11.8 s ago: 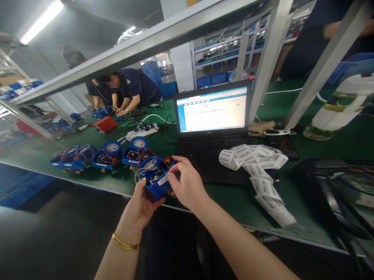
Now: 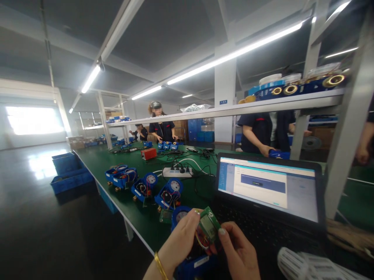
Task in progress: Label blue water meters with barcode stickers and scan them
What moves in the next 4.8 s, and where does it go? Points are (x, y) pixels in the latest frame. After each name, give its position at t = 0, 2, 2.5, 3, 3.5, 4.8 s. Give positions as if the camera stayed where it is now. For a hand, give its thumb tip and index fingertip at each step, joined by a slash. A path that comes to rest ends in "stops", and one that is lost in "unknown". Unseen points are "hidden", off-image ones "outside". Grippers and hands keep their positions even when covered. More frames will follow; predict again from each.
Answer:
green circuit board with wires: (209, 224) (211, 222) (211, 221) (210, 221) (211, 222) (218, 231)
right hand: (219, 229)/(219, 241) (222, 226)/(223, 239) (223, 225)/(224, 238) (222, 225)/(221, 236) (222, 224)/(224, 238) (237, 225)/(226, 238)

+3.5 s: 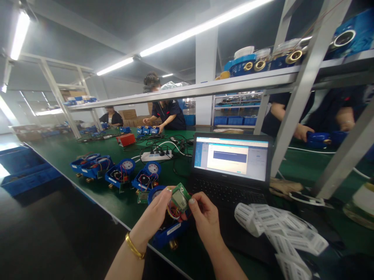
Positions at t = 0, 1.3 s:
green circuit board with wires: (181, 198) (186, 204)
left hand: (172, 189)/(182, 190) (165, 196)/(170, 186)
right hand: (190, 198)/(192, 208) (203, 196)/(194, 208)

